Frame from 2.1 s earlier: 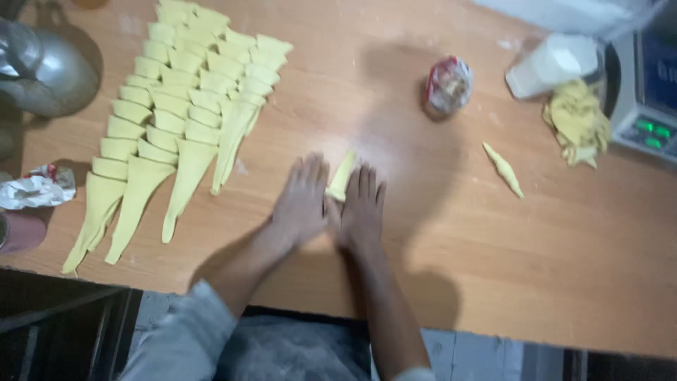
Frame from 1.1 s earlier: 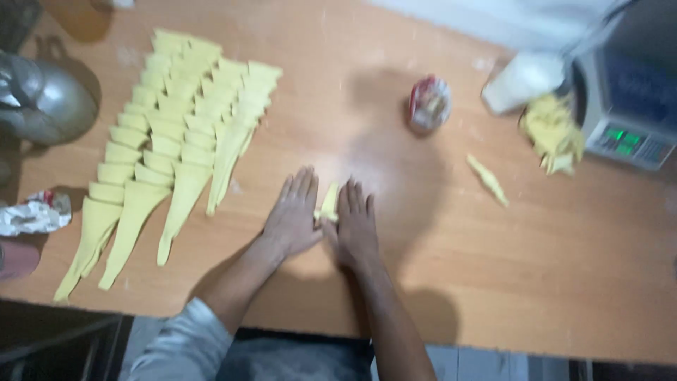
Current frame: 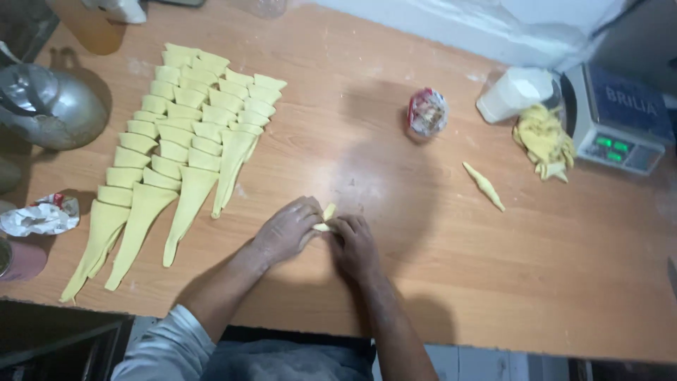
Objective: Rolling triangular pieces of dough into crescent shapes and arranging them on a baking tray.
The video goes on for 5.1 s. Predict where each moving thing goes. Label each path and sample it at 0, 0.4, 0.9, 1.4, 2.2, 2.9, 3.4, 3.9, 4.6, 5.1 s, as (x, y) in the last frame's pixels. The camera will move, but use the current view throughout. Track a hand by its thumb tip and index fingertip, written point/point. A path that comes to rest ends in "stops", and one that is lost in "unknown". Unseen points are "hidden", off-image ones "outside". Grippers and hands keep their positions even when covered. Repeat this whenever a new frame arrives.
yellow croissant dough piece: (325, 224) (322, 234) (320, 221) (325, 224) (316, 238) (361, 193) (473, 171) (478, 186) stops
yellow croissant dough piece: (233, 161) (233, 161) (233, 161) (233, 161) (233, 161) (233, 161) (233, 161) (244, 159) (235, 183) (229, 229)
left hand: (320, 235)/(319, 217) (312, 241)/(314, 202) (318, 231)/(320, 217) (324, 241)/(323, 204) (311, 257)/(328, 233) (361, 190)/(357, 178) (270, 187)/(261, 180) (251, 147)/(250, 125) (228, 185)/(220, 180) (220, 224)/(215, 213)
right hand: (328, 236)/(331, 222) (321, 260)/(326, 233) (329, 232)/(330, 220) (322, 242)/(340, 213) (329, 226)/(349, 224) (375, 271)/(366, 269) (457, 176)/(475, 161) (343, 249)/(348, 232) (366, 201)/(400, 175) (331, 171)/(360, 143)

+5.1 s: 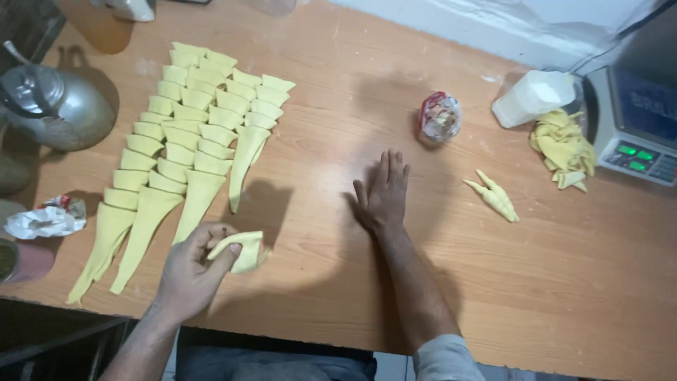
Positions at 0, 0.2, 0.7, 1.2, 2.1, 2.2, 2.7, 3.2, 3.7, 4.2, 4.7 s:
yellow croissant dough piece: (243, 252) (235, 256) (237, 245) (257, 268) (373, 332) (378, 334) (358, 219) (349, 228) (349, 223) (350, 238) (348, 235)
left hand: (235, 252)/(231, 240) (229, 246)/(224, 235) (224, 243)/(222, 231) (247, 272)/(244, 258) (362, 343)/(355, 333) (362, 332)/(358, 321) (334, 247)/(340, 241) (323, 246)/(316, 234) (350, 245)/(341, 205) (336, 279)/(343, 248) (346, 250)/(345, 222)
right hand: (345, 193)/(376, 164) (320, 218)/(334, 189) (297, 251)/(307, 207) (297, 237)/(294, 221) (418, 352)/(419, 339) (427, 350)/(428, 338) (387, 258)/(387, 252) (371, 260)/(371, 256) (349, 242)/(363, 216) (353, 280)/(354, 257) (349, 250)/(355, 232)

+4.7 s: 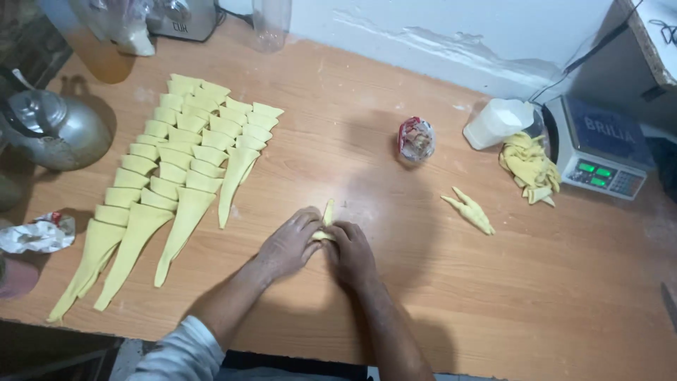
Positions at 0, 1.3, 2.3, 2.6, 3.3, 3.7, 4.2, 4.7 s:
yellow croissant dough piece: (324, 232) (322, 241) (324, 224) (315, 232) (313, 234) (346, 201) (491, 215) (474, 216)
yellow croissant dough piece: (237, 174) (237, 174) (237, 174) (237, 174) (237, 174) (237, 174) (237, 174) (233, 160)
left hand: (319, 241)/(319, 214) (317, 266)/(319, 229) (321, 239)/(317, 203) (312, 244)/(315, 231) (350, 240)/(338, 209) (345, 207)/(341, 194) (278, 185)/(275, 184) (231, 140)/(229, 135)
right hand: (323, 242)/(329, 224) (323, 260)/(329, 231) (320, 244)/(334, 214) (323, 252)/(324, 238) (352, 220)/(373, 217) (352, 276)/(348, 271) (463, 215)/(478, 207) (345, 266)/(352, 251)

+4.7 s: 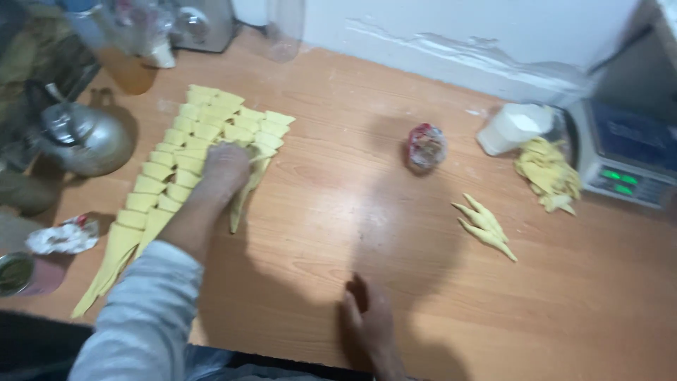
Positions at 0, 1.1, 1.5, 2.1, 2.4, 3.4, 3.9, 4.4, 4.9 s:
yellow croissant dough piece: (250, 178) (329, 357) (334, 240) (336, 250) (329, 251) (321, 283) (328, 287) (321, 286) (321, 280)
left hand: (247, 160)/(246, 155) (292, 315)/(298, 301) (302, 253)/(309, 244) (309, 284)/(315, 255) (328, 268)/(323, 229) (317, 295)/(319, 268) (318, 322)/(323, 285) (316, 301)/(320, 284) (317, 303)/(317, 263)
right hand: (351, 291)/(359, 275) (388, 326)/(382, 314) (364, 262)/(366, 252) (338, 287)/(348, 267) (327, 264)/(347, 235) (327, 295)/(335, 275) (318, 325)/(327, 292) (329, 301)/(332, 284) (314, 304)/(333, 270)

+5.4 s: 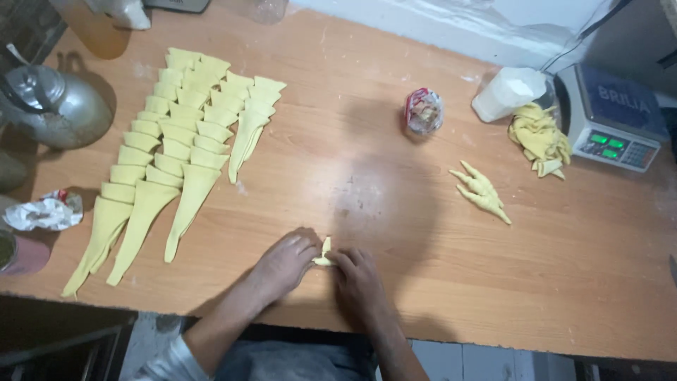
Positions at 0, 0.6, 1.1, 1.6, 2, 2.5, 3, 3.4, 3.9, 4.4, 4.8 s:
yellow croissant dough piece: (324, 259) (325, 251) (315, 259) (347, 217) (369, 228) (472, 202) stops
yellow croissant dough piece: (246, 137) (246, 137) (246, 137) (246, 137) (246, 137) (246, 137) (256, 127) (315, 217) (334, 250) (334, 251) (334, 291)
left hand: (311, 260)/(319, 248) (321, 261)/(323, 230) (313, 285)/(325, 256) (363, 196)/(355, 177) (363, 207)/(365, 198) (249, 156)/(245, 136) (258, 113)/(249, 109) (306, 202)/(317, 195) (336, 258)/(333, 245) (314, 236)/(323, 238) (306, 270)/(297, 257)
right hand: (338, 266)/(331, 253) (325, 261)/(335, 235) (329, 250)/(348, 245) (362, 264)/(362, 270) (381, 205)/(366, 207) (446, 208)/(456, 194) (335, 270)/(338, 259) (334, 231)/(337, 212) (352, 245)/(341, 242) (347, 255)/(338, 250) (377, 276)/(378, 269)

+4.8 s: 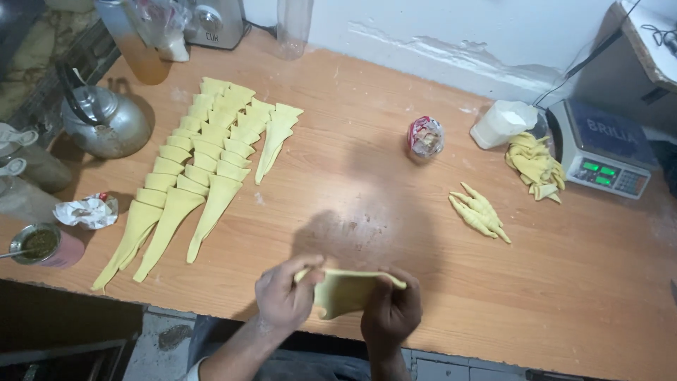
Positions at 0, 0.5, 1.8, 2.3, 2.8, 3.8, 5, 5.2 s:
yellow croissant dough piece: (345, 289) (332, 230) (331, 232) (329, 219) (324, 233) (322, 255) (326, 249) (325, 247)
left hand: (321, 267)/(313, 256) (307, 242)/(314, 239) (320, 249)/(316, 246) (322, 246)/(319, 207) (314, 262)/(318, 244) (320, 271)/(317, 238) (323, 254)/(323, 226) (322, 250)/(324, 237)
right hand: (384, 276)/(385, 271) (355, 256)/(356, 251) (336, 251)/(337, 247) (321, 243)/(340, 214) (324, 260)/(327, 246) (324, 276)/(330, 251) (326, 253)/(337, 230) (334, 253)/(336, 243)

